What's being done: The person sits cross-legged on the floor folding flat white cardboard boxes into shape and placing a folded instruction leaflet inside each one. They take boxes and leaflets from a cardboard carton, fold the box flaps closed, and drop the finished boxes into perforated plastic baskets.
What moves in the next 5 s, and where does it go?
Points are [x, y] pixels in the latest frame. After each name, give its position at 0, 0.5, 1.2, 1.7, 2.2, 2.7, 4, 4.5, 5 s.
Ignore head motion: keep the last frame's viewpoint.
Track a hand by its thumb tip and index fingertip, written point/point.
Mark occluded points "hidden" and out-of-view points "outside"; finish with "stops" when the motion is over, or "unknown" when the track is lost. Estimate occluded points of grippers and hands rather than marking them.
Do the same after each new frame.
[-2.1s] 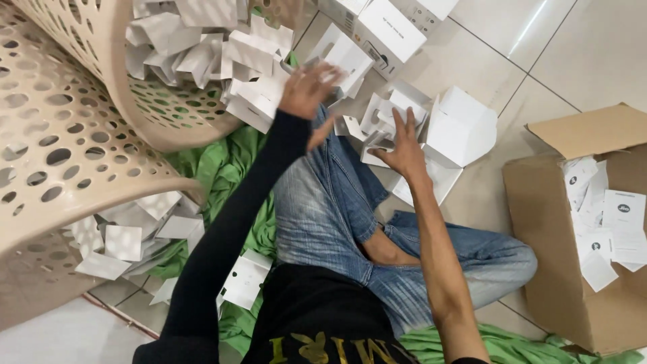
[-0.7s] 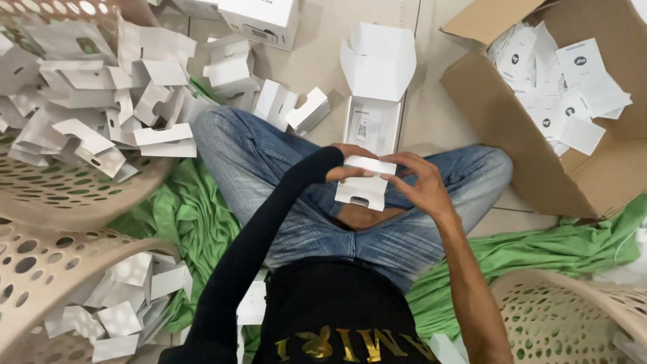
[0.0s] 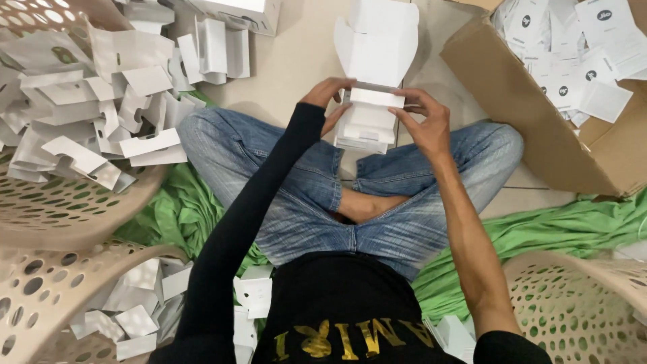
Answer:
white product box: [372, 86] [372, 86] [372, 86] [372, 86] [372, 86] [372, 86] [372, 86] [377, 90] [375, 113]
white cardboard cover with round hole: [254, 294] [246, 296] [235, 299] [295, 204] [333, 244] [329, 249] [368, 117] stops
left hand: [351, 114]/[354, 88] [330, 147]/[332, 138] [226, 307]/[202, 283] [268, 214]/[253, 185] [309, 223]/[309, 196] [316, 234]/[340, 207] [355, 123]/[338, 61] [354, 47]/[348, 18] [346, 114]/[347, 70]
right hand: [388, 113]/[392, 96] [365, 115]/[358, 111] [242, 297]/[205, 304] [299, 243]/[298, 181] [348, 269]/[361, 213] [358, 286]/[349, 238] [390, 133]/[413, 79] [409, 54]/[425, 24] [396, 114]/[401, 82]

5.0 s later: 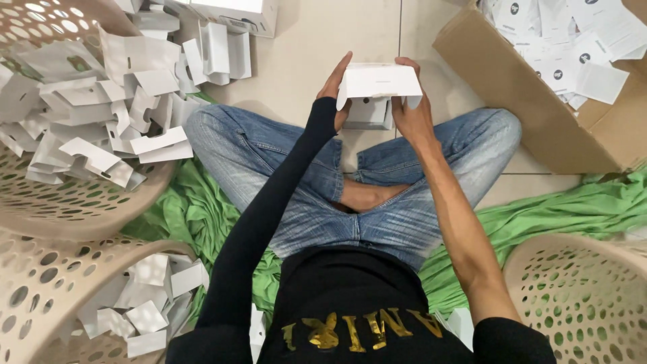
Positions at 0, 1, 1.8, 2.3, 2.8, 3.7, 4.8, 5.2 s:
white product box: hidden hidden [351, 63] [363, 101] [381, 75] [359, 81] stops
bunch of instruction leaflets: hidden hidden hidden hidden hidden outside [488, 116] [460, 126]
left hand: [348, 97]/[348, 53] [356, 118]/[357, 90] [325, 80]/[301, 44] [354, 127]/[355, 130] [395, 98]/[406, 53] [432, 80]/[453, 31] [439, 108]/[439, 107] [433, 133]/[431, 106]
right hand: [396, 93]/[399, 59] [379, 145]/[374, 126] [375, 114]/[394, 75] [397, 96]/[409, 74] [427, 95]/[425, 75] [511, 17]/[527, 4] [488, 113]/[463, 91] [580, 73]/[561, 66]

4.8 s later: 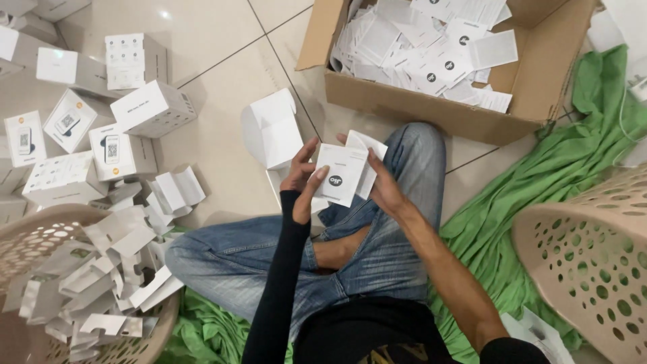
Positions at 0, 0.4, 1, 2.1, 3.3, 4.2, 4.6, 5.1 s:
folded white cardboard insert: [179, 189] [179, 189] [179, 189] [179, 189] [179, 189] [167, 190] [284, 230] [281, 199]
bunch of instruction leaflets: [344, 172] [336, 183] [357, 173] [366, 130] [303, 186] [297, 184] [297, 184] hidden
left hand: [323, 171]/[326, 169] [340, 186]/[331, 163] [349, 176]/[348, 169] [365, 135]/[365, 130] [298, 185]/[296, 174] [182, 208]/[167, 198] [271, 222]/[281, 212] [268, 192]/[262, 174]
right hand: [369, 152]/[346, 141] [424, 85]/[413, 82] [494, 59]/[496, 62] [422, 106]/[428, 102] [317, 182]/[313, 163] [252, 219]/[240, 207] [289, 241]/[261, 229] [289, 188]/[278, 172]

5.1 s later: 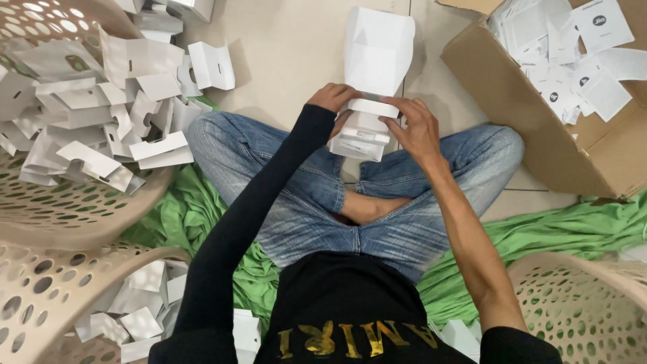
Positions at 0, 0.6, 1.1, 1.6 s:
folded white cardboard insert: [364, 129] [344, 144] [337, 160] [337, 160]
white cardboard cover with round hole: hidden hidden [136, 289] [221, 281]
left hand: [352, 114]/[359, 93] [327, 163]/[329, 147] [159, 287]/[114, 283] [195, 327]/[171, 273]
right hand: [382, 123]/[384, 101] [342, 138]/[338, 135] [233, 315]/[227, 314] [265, 291]/[225, 238]

